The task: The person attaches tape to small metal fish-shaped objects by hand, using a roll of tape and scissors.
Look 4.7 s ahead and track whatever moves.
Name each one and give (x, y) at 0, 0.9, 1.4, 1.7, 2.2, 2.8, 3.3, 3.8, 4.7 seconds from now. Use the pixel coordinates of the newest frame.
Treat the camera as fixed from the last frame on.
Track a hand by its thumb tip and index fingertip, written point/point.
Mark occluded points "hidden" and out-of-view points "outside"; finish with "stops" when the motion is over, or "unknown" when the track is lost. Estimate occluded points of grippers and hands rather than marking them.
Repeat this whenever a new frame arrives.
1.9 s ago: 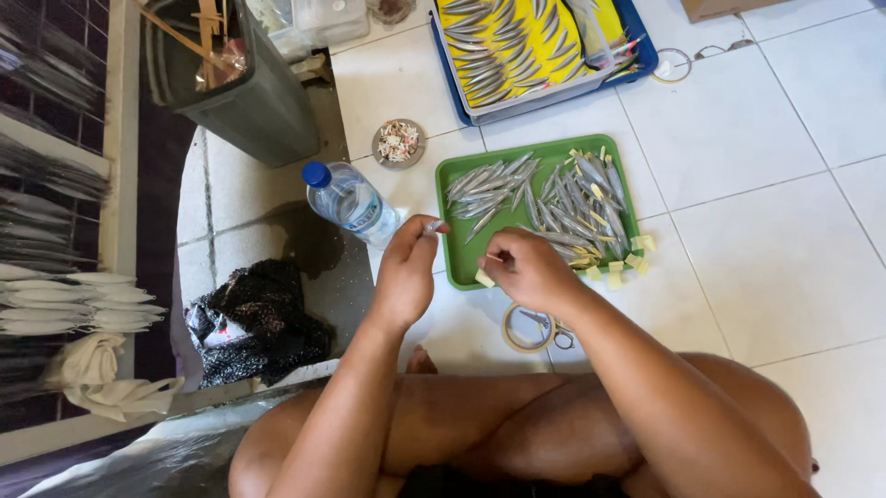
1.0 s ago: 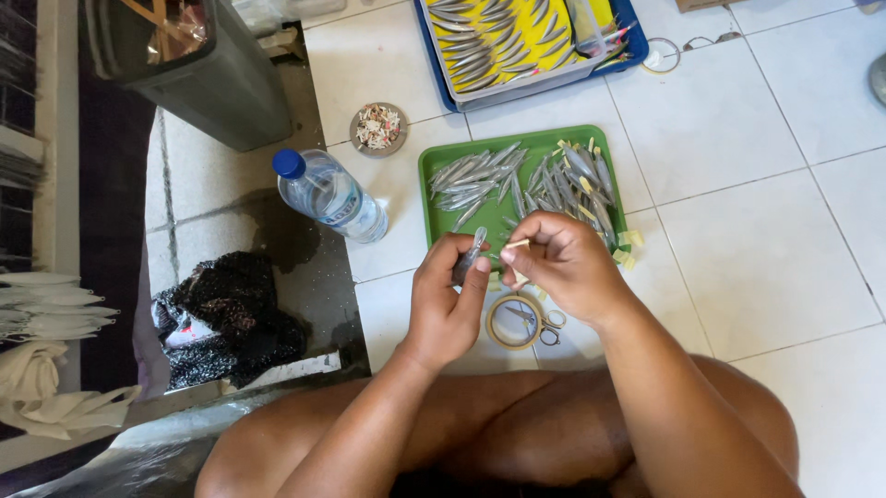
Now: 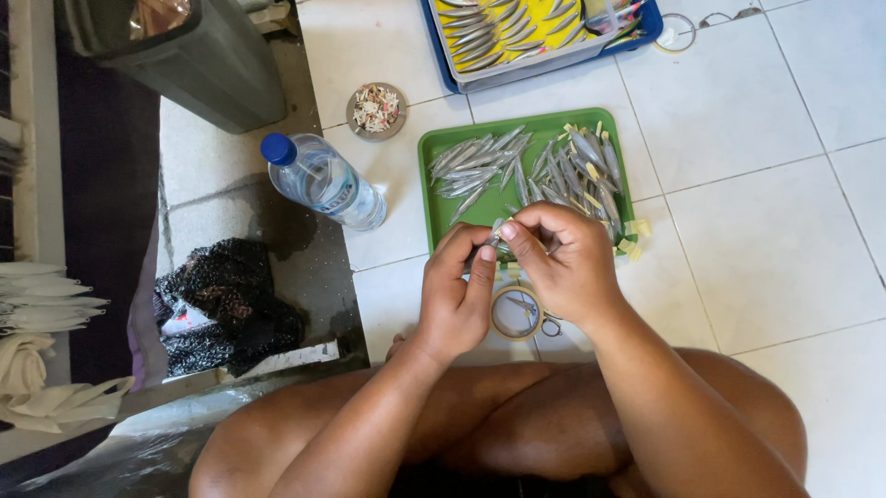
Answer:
silver fish-shaped lure: (491, 238) (491, 235) (487, 241) (484, 239) (487, 240) (482, 232) (482, 246) (478, 240) (487, 257)
left hand: (482, 240)/(504, 242) (489, 238)/(507, 228) (475, 237)/(498, 247) (470, 240)/(488, 262) (471, 239)/(493, 256) (467, 237)/(480, 228) (466, 244)/(483, 234) (460, 230)/(483, 226) (482, 229)/(498, 227)
right hand: (505, 220)/(508, 241) (501, 224)/(503, 248) (494, 232)/(500, 256) (488, 235)/(501, 255) (491, 234)/(501, 255) (484, 232)/(492, 238) (483, 235)/(491, 248) (491, 232)/(496, 229) (511, 214)/(511, 201)

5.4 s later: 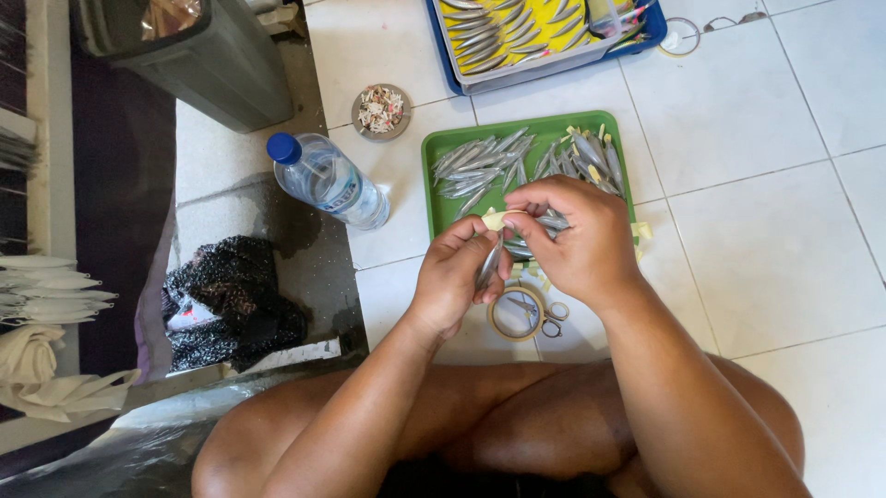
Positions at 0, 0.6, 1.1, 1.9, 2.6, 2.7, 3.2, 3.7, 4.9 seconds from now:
piece of yellowish masking tape: (498, 220) (496, 221) (496, 222) (490, 228) (491, 232) (492, 233) (496, 231) (509, 244) (522, 224)
left hand: (492, 233)/(492, 236) (493, 236)/(504, 241) (491, 237)/(510, 243) (490, 243)/(512, 247) (492, 247)/(513, 252) (493, 247)/(514, 253) (491, 247)/(510, 254) (508, 264)/(512, 277) (506, 245)/(506, 238)
right hand: (509, 211)/(507, 201) (510, 211)/(510, 201) (507, 215)/(510, 197) (497, 219)/(501, 220) (497, 217)/(507, 225) (498, 217)/(508, 226) (507, 228)/(513, 238) (516, 236)/(514, 238) (518, 232)/(527, 232)

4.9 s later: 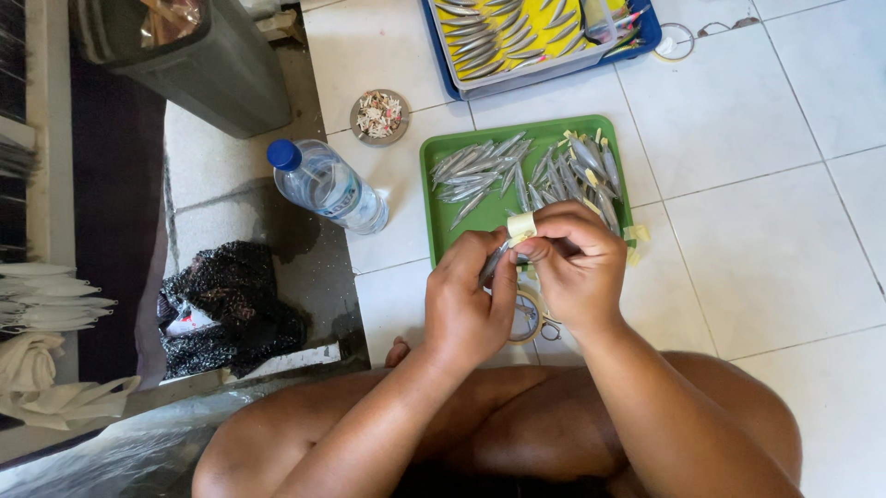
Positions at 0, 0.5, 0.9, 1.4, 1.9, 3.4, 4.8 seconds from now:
silver fish-shaped lure: (493, 263) (503, 243) (496, 256) (489, 254) (493, 253) hidden (500, 280)
piece of yellowish masking tape: (521, 228) (526, 227) (530, 239) (515, 244) (517, 240) (520, 250) (505, 243)
left hand: (505, 249)/(505, 242) (508, 249)/(509, 244) (511, 252)/(504, 245) (503, 248)/(491, 244) (493, 249)/(489, 255) (521, 262)/(524, 275) (494, 253)/(522, 285)
right hand: (517, 236)/(526, 236) (519, 246)/(523, 236) (519, 254)/(526, 239) (527, 235)/(518, 258) (526, 226)/(521, 253) (521, 243)/(526, 249) (545, 226)/(507, 238)

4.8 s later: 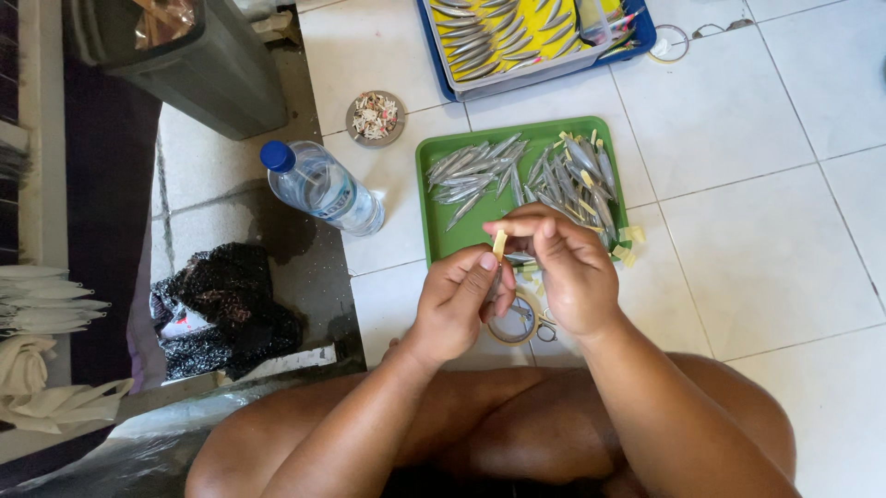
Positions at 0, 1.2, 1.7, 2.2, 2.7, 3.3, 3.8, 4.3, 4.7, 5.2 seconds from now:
silver fish-shaped lure: (494, 281) (497, 232) (512, 231) hidden hidden hidden hidden hidden hidden hidden
piece of yellowish masking tape: (500, 243) (526, 221) hidden hidden hidden hidden hidden hidden hidden hidden
silver fish-shaped lure: hidden hidden hidden hidden hidden (458, 210) (460, 256) (482, 240) (481, 256) (480, 262)
piece of yellowish masking tape: hidden (486, 279) (486, 279) (486, 279) (491, 273) (499, 263) (518, 252) (506, 240) (500, 240) (498, 237)
left hand: (489, 254)/(517, 286) (475, 241)/(487, 226) (448, 233)/(442, 215) (448, 233)/(448, 226) (462, 219)/(464, 211) (461, 228)/(461, 205) (471, 271)/(469, 236) (471, 252)/(495, 246) (483, 258)/(491, 243) (484, 258)/(491, 247)
right hand: (539, 227)/(501, 239) (513, 220)/(520, 170) (529, 239)/(522, 227) (491, 279)/(485, 262) (488, 275)/(487, 282) (500, 252)/(487, 243) (506, 241)/(506, 231) (510, 234)/(515, 225) (505, 235)/(513, 226) (500, 236)/(510, 227)

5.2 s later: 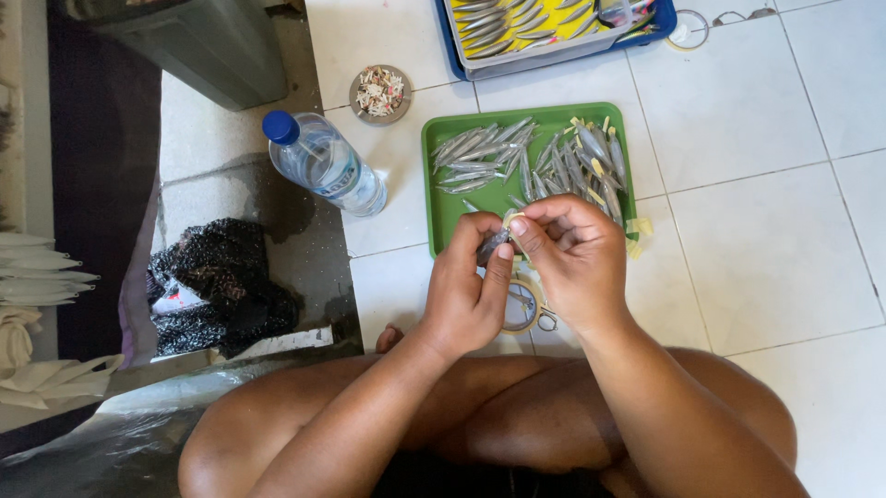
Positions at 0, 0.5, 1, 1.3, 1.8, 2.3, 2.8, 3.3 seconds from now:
silver fish-shaped lure: (493, 245) (485, 249) (482, 257) (487, 245) (494, 227) (495, 233) (488, 222) (490, 249)
piece of yellowish masking tape: (512, 220) (507, 231) (513, 247) (506, 224) (509, 214) (512, 219) (504, 217) (501, 213)
left hand: (498, 241)/(505, 230) (491, 240)/(498, 252) (500, 241)/(494, 270) (486, 231)/(495, 247) (485, 228)/(495, 228) (479, 234)/(497, 237) (483, 225)/(489, 220) (480, 216)/(497, 218)
right hand: (514, 219)/(524, 210) (507, 231)/(520, 223) (507, 248)/(523, 238) (507, 232)/(520, 222) (510, 224)/(514, 226) (503, 231)/(512, 230) (500, 232)/(512, 219) (511, 223)/(507, 216)

